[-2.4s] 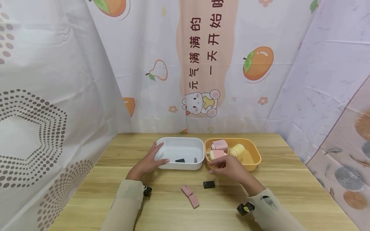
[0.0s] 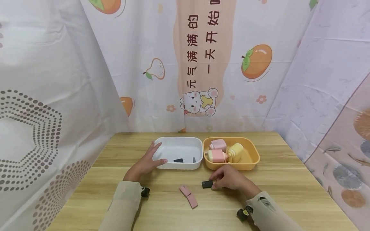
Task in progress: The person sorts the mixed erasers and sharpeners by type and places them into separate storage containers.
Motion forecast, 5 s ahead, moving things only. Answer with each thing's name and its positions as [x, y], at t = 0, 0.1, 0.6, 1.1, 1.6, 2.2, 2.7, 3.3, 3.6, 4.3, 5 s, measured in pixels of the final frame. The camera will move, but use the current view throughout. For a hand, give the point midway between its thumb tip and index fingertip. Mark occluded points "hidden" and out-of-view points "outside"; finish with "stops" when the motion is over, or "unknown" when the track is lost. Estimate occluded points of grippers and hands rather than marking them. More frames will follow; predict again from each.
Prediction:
black eraser: [208, 184] [208, 184] [207, 185] [208, 181] [207, 178] [205, 170] [202, 163] [198, 157] [197, 154] [193, 152] [192, 152]
right hand: [210, 187] [210, 187] [210, 187] [211, 184] [210, 181] [207, 172] [204, 165] [200, 159] [199, 157] [195, 154] [193, 155]

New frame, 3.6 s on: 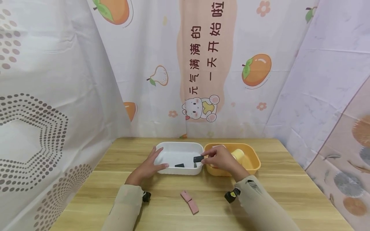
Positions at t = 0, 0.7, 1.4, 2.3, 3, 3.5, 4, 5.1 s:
black eraser: [199, 158] [195, 156] [194, 157] [196, 159] [195, 165] stops
right hand: [200, 162] [196, 159] [195, 159] [196, 160] [196, 162] [196, 162] [196, 160] [198, 169]

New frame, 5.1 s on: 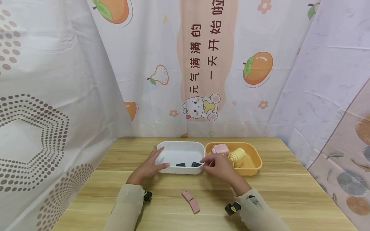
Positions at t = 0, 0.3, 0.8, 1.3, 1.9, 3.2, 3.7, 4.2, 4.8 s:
pink eraser: [187, 195] [187, 195] [187, 195] [187, 195] [187, 195] [190, 193] [192, 192] stops
right hand: [199, 168] [200, 172] [200, 180] [195, 189] [191, 197] [192, 199] [195, 196] [197, 191] [196, 192]

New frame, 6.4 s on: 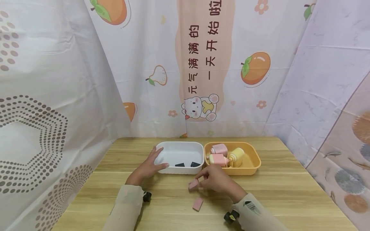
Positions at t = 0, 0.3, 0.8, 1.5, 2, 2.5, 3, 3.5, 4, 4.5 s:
pink eraser: [194, 184] [194, 178] [193, 172] [192, 165] [190, 160] [188, 156] stops
right hand: [196, 185] [196, 181] [195, 174] [194, 166] [192, 161] [189, 158] [187, 156] [184, 155] stops

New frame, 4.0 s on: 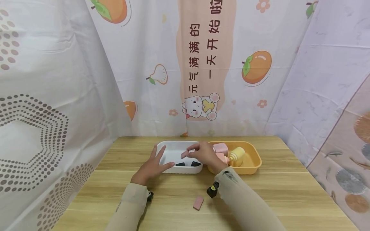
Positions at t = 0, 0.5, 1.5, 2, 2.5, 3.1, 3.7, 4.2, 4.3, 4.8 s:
right hand: [184, 155] [184, 155] [185, 156] [187, 155] [188, 158] [193, 168] [195, 182] [199, 191] [200, 192] [202, 198]

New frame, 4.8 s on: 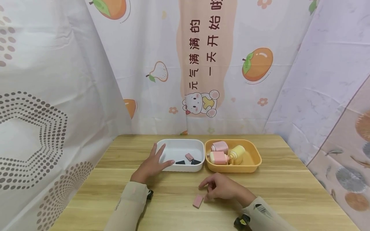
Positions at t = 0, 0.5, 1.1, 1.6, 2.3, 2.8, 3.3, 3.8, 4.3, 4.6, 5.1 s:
pink eraser: [198, 201] [198, 201] [198, 201] [199, 202] [199, 199] [199, 198] [199, 196] [198, 194] [197, 190] [196, 188] [195, 182]
right hand: [201, 196] [201, 201] [198, 201] [199, 203] [201, 201] [201, 200] [201, 198] [199, 196] [198, 192] [198, 189] [197, 184]

